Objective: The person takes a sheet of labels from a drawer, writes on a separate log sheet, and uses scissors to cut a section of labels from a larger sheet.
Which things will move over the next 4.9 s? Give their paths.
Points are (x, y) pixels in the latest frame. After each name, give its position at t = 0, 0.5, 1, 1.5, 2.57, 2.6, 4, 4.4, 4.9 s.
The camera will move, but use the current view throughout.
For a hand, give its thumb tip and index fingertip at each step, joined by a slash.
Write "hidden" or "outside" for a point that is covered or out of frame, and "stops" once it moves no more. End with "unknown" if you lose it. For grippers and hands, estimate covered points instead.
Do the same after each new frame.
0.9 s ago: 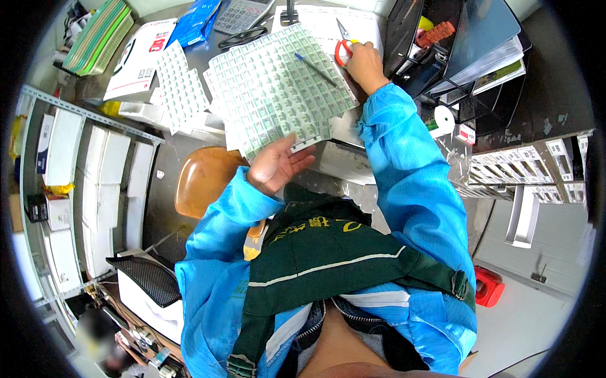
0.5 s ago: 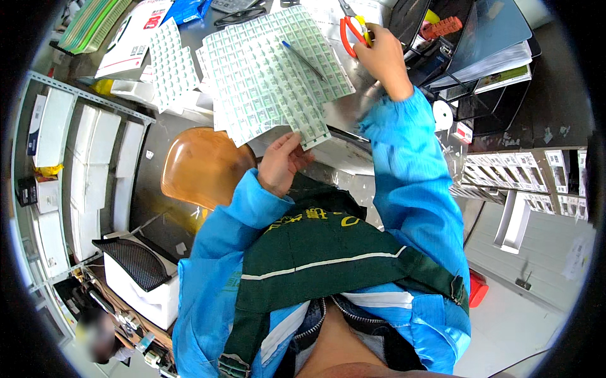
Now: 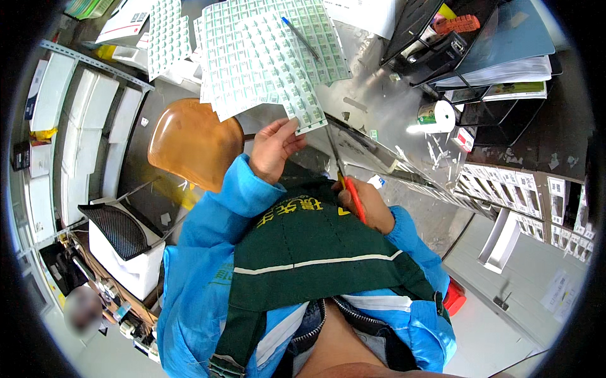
narrow green-and-white label sheet: (283, 74) (298, 84) (308, 93) (311, 101) (316, 111) (316, 111) (325, 122) (328, 125) (330, 120)
left hand: (294, 122)/(298, 120) (314, 138)/(317, 132) (325, 147)/(328, 140) (324, 151)/(325, 151) (320, 145)/(323, 146) (321, 145)/(323, 146) (323, 142)/(324, 143) (325, 142)/(328, 141) (331, 147)/(334, 144)
right hand: (336, 193)/(338, 185) (333, 199)/(341, 192) (341, 202)/(346, 199) (341, 207)/(348, 201) (341, 204)/(347, 200) (340, 204)/(347, 199) (335, 199)/(343, 192) (338, 199)/(344, 193) (340, 194)/(341, 190)

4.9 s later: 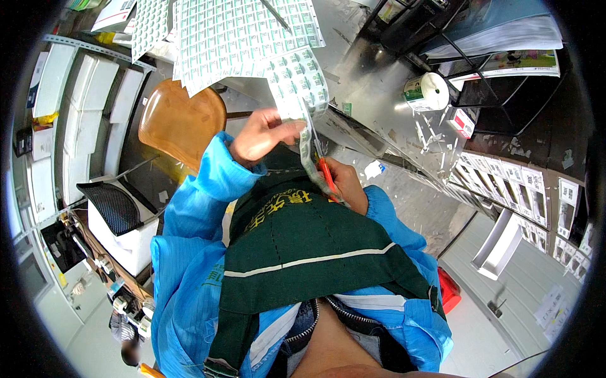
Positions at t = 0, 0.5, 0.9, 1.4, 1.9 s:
red-handled scissors: (320, 156) (319, 154) (321, 149) (322, 129) (314, 56)
narrow green-and-white label sheet: (299, 93) (305, 97) (311, 97) (313, 84) (305, 28)
left hand: (298, 122)/(305, 120) (300, 112)/(309, 104) (307, 118)/(318, 110) (303, 84)/(314, 75) (290, 26)/(305, 21)
right hand: (311, 175)/(315, 171) (309, 175)/(313, 166) (309, 168)/(313, 158) (310, 150)/(315, 143) (300, 74)/(306, 73)

